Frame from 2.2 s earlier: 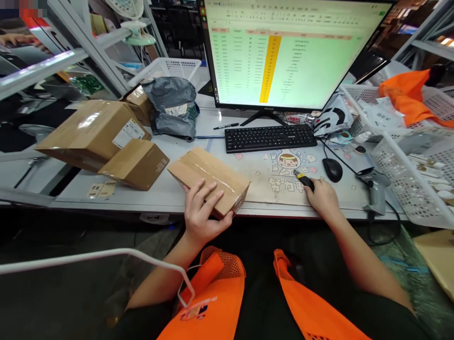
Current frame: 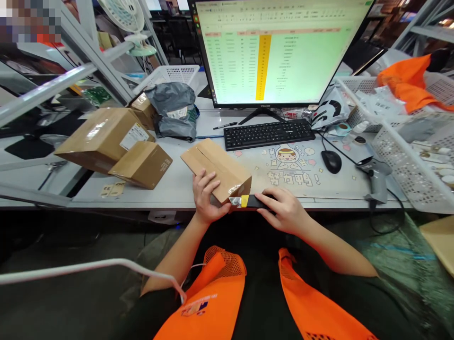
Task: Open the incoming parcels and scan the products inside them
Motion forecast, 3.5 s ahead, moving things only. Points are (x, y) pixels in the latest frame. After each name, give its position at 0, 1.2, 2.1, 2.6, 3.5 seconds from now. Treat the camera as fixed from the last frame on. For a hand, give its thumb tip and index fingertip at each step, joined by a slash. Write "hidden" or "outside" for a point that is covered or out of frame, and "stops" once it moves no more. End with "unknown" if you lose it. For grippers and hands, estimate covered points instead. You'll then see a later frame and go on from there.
brown cardboard box with beauty logo: (216, 171) (250, 174) (253, 174) (251, 173) (244, 169)
black and yellow utility knife: (250, 201) (250, 179) (318, 171) (316, 177) (316, 177)
white beauty product box: hidden hidden hidden (251, 165) (244, 175)
left hand: (231, 204)/(218, 184) (236, 190)/(231, 179) (241, 166)/(244, 149) (243, 149)/(252, 145) (229, 185)/(223, 179)
right hand: (260, 209)/(253, 195) (257, 185)/(255, 176) (316, 171)/(319, 169) (277, 173)/(282, 154) (283, 178)/(266, 185)

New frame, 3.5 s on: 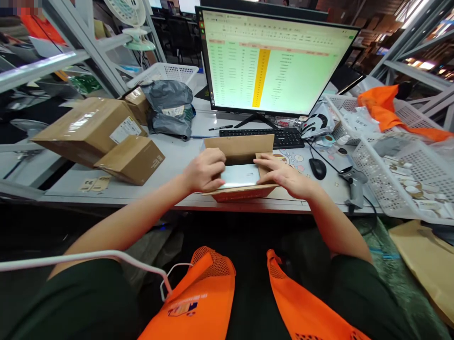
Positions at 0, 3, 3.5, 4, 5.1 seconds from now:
gray barcode scanner: (355, 185) (352, 187) (334, 184) (286, 191) (329, 186)
white beauty product box: (240, 176) (226, 138) (200, 142) (204, 145) (204, 145)
left hand: (225, 184)/(218, 179) (220, 152)/(215, 140) (199, 140)/(224, 143) (206, 141)/(228, 144) (205, 141)/(226, 140)
right hand: (276, 179)/(259, 186) (342, 187)/(353, 191) (315, 188)/(320, 186) (283, 198)/(281, 188) (316, 184)/(321, 184)

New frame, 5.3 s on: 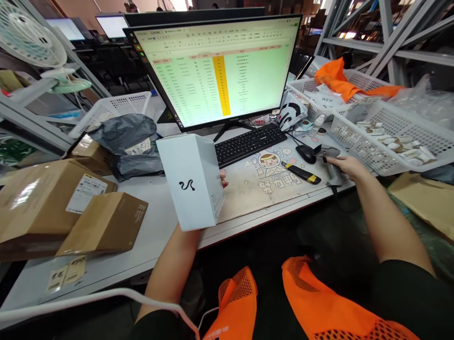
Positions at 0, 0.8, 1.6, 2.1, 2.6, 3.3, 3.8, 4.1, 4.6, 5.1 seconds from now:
small brown cardboard box: (105, 224) (105, 224) (105, 224) (105, 224) (117, 229) (206, 231) (234, 226) (236, 220) (207, 222) (208, 216)
gray barcode scanner: (331, 163) (329, 161) (329, 161) (329, 161) (329, 161) (340, 158) (339, 212) (326, 219) (349, 165) (354, 166)
white beauty product box: (192, 180) (222, 165) outside hidden hidden hidden hidden hidden hidden hidden
left hand: (192, 174)/(213, 165) (198, 166)/(213, 165) outside unknown
right hand: (325, 159)/(332, 161) (258, 145)/(259, 144) (261, 201)/(259, 189) (260, 203)/(256, 195) (261, 176)/(257, 171) (337, 158)/(341, 169) (324, 225)/(313, 205) (314, 233)/(297, 208) (345, 163)/(351, 166) (268, 147)/(268, 136)

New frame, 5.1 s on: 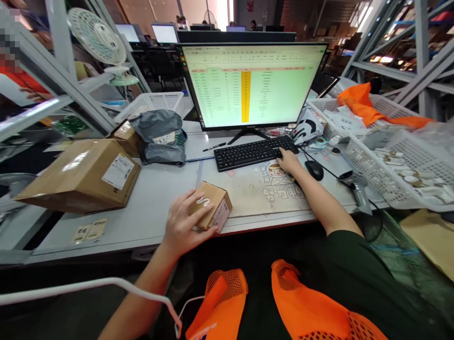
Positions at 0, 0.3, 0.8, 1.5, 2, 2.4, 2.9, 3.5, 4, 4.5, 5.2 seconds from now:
small brown cardboard box: (211, 208) (207, 207) (225, 209) (224, 197) (226, 197) (222, 205) (238, 207) (243, 202) (239, 201) (253, 205) (251, 204)
black and yellow utility knife: (304, 189) (303, 188) (301, 186) (259, 213) (268, 198) (289, 195) (284, 202) (269, 220) (289, 189) (266, 209) (270, 201)
left hand: (212, 222)/(212, 205) (216, 225)/(180, 212) (221, 216)/(238, 196) (237, 212)/(230, 193) (238, 211)/(231, 194) (188, 211)/(188, 200) (216, 201)/(206, 191) (241, 219)/(241, 204) (247, 217)/(240, 206) (251, 216)/(244, 210) (250, 214)/(246, 209)
right hand: (278, 158)/(280, 147) (272, 154)/(277, 152) (303, 191)/(305, 183) (261, 218)/(256, 206) (270, 201)/(266, 192) (288, 197)/(286, 189) (283, 206)/(279, 196) (271, 223)/(265, 213) (289, 191)/(287, 183) (271, 211)/(267, 201) (276, 198)/(273, 194)

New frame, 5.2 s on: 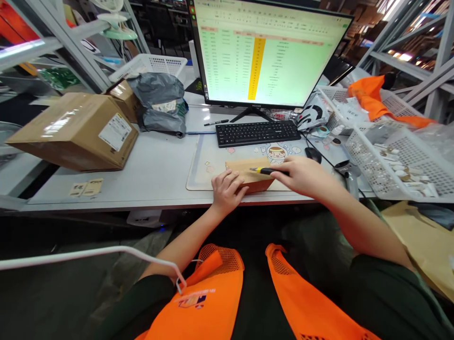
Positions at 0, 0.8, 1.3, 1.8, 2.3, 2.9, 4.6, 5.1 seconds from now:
small brown cardboard box: (250, 175) (244, 168) (234, 166) (232, 165) (230, 165) (236, 167) (249, 150) (253, 156)
black and yellow utility knife: (269, 171) (297, 167) (281, 179) stops
left hand: (247, 186)/(243, 181) (226, 170)/(229, 164) (244, 180)/(239, 163) (233, 175)/(237, 167) (234, 174)/(237, 173) (239, 171)/(237, 173) (235, 163)/(237, 165) (227, 154)/(235, 153)
right hand: (274, 171)/(272, 169) (296, 170)/(298, 167) (248, 179)/(248, 167) (241, 177)/(243, 171) (243, 171)/(240, 172) (263, 163)/(260, 169) (254, 174)/(274, 145) (262, 168)/(272, 140)

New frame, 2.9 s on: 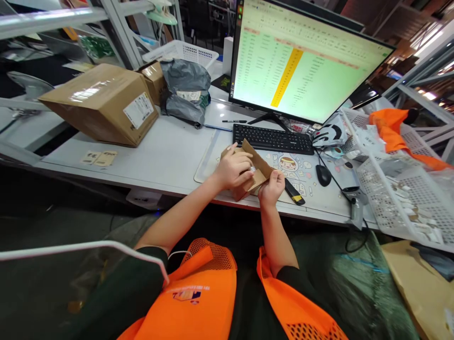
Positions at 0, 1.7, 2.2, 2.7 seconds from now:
small brown cardboard box: (250, 170) (265, 156) (268, 163) (291, 161)
left hand: (253, 175)/(249, 176) (249, 166)/(249, 168) (242, 155)/(249, 156) (248, 160)/(243, 153)
right hand: (277, 171)/(271, 177) (266, 180)/(291, 157) (275, 176)/(290, 151) (299, 171)/(310, 155)

